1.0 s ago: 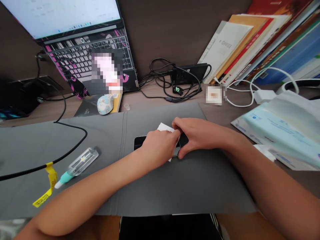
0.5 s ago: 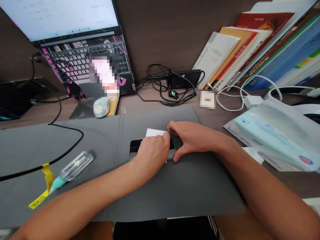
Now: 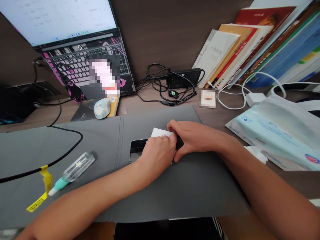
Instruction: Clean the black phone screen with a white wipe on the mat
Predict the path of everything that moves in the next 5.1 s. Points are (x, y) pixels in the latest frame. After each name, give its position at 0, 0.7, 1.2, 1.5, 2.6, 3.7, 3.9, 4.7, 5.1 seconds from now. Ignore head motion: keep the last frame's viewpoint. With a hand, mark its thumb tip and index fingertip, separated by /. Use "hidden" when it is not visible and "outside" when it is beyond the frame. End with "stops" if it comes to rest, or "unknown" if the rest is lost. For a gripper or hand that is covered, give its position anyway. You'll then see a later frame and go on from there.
white wipe: (162, 134) (148, 135) (158, 132) (163, 137) (170, 132) (169, 131) (171, 133) (152, 131) (133, 133)
left hand: (170, 146)/(168, 143) (152, 144)/(154, 147) (159, 144)/(159, 146) (162, 145)/(157, 149) (171, 139)/(166, 143) (172, 140)/(166, 144) (171, 141)/(167, 146) (152, 139)/(147, 145) (135, 141)/(129, 149)

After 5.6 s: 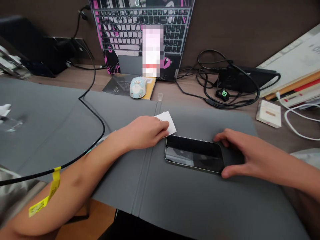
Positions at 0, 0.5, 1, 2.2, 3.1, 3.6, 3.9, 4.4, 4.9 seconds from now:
white wipe: (166, 123) (167, 123) (169, 123) (169, 140) (175, 148) (182, 149) (179, 146) (183, 146) (194, 154)
left hand: (167, 132)/(158, 136) (164, 129)/(166, 131) (170, 127)/(168, 131) (169, 144)/(164, 147) (173, 152)/(167, 156) (181, 155)/(174, 159) (177, 150)/(172, 155) (182, 151)/(177, 157) (192, 157)/(186, 162)

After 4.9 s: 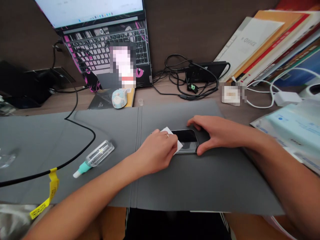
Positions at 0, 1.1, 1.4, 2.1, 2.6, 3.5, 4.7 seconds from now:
white wipe: (174, 141) (175, 135) (179, 136) (192, 134) (175, 128) (152, 123) (147, 121)
left hand: (173, 144)/(169, 149) (177, 142)/(175, 146) (179, 143)/(178, 148) (193, 139)/(191, 144) (175, 130)/(173, 135) (144, 122)/(151, 122) (144, 146)/(145, 133)
right hand: (196, 154)/(189, 128) (195, 154)/(188, 128) (195, 154)/(188, 128) (195, 155)/(184, 124) (195, 155)/(183, 121) (163, 150)/(162, 130) (150, 159)/(152, 135)

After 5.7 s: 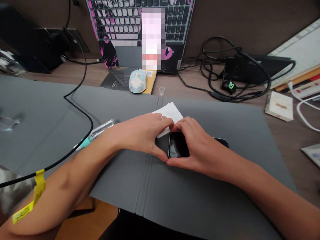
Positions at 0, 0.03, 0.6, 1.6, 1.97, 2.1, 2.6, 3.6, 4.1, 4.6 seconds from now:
white wipe: (169, 115) (169, 115) (173, 119) (164, 109) (185, 139) (188, 140) (187, 136) (202, 145) (195, 154) (216, 146)
clear glass screen protector: (180, 145) (180, 145) (203, 122) stops
left hand: (170, 161)/(168, 135) (170, 160)/(168, 135) (173, 118)/(162, 127) (158, 107)/(154, 112) (182, 135)/(176, 136) (188, 142)/(189, 138) (208, 195)/(214, 149) (210, 207)/(225, 155) (202, 225)/(219, 164) (239, 221)/(238, 154)
right hand: (167, 161)/(172, 136) (168, 161)/(173, 136) (212, 122)/(205, 122) (256, 84)/(210, 99) (256, 86)/(209, 100) (254, 87)/(209, 100) (267, 86)/(211, 99) (262, 87)/(210, 101) (264, 87)/(211, 101) (260, 86)/(209, 100)

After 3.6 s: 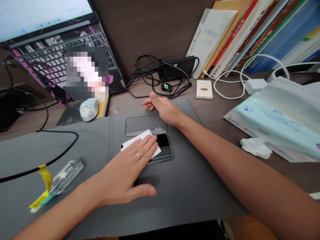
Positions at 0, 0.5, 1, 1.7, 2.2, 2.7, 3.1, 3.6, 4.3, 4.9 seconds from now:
white wipe: (142, 143) (137, 153) (152, 140) (134, 142) (138, 139) (142, 140) (148, 141) (149, 143) (151, 143) (144, 145)
left hand: (157, 193)/(160, 144) (152, 213)/(155, 154) (174, 194)/(169, 139) (134, 160)/(146, 145) (136, 156)/(150, 140) (137, 155)/(150, 139) (145, 156)/(158, 141) (142, 157)/(160, 145) (143, 159)/(161, 146) (140, 154)/(153, 145)
right hand: (151, 89)/(142, 105) (151, 89)/(142, 105) (150, 89)/(141, 105) (161, 135)/(159, 139) (165, 122)/(166, 129) (169, 131)/(178, 135) (166, 133)/(175, 138) (165, 132)/(174, 135) stops

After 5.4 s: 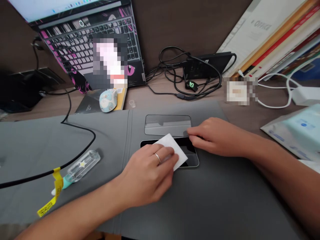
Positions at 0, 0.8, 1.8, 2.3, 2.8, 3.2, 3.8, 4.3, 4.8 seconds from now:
white wipe: (171, 151) (173, 148) (149, 141) (185, 165) (174, 154) (171, 152) (150, 161) (153, 151) (195, 159)
left hand: (171, 168)/(180, 157) (195, 217)/(183, 157) (187, 187)/(164, 143) outside/(199, 183) (189, 208)/(186, 159) (119, 124)/(125, 140) (117, 123)/(122, 140) (117, 121)/(123, 139) (116, 119)/(122, 138)
right hand: (189, 138)/(200, 143) (186, 137)/(198, 143) (188, 137)/(199, 143) (191, 136)/(199, 142) (185, 136)/(188, 141) (172, 207)/(153, 155) (131, 227)/(134, 157) (123, 200)/(139, 145) (165, 203)/(177, 145)

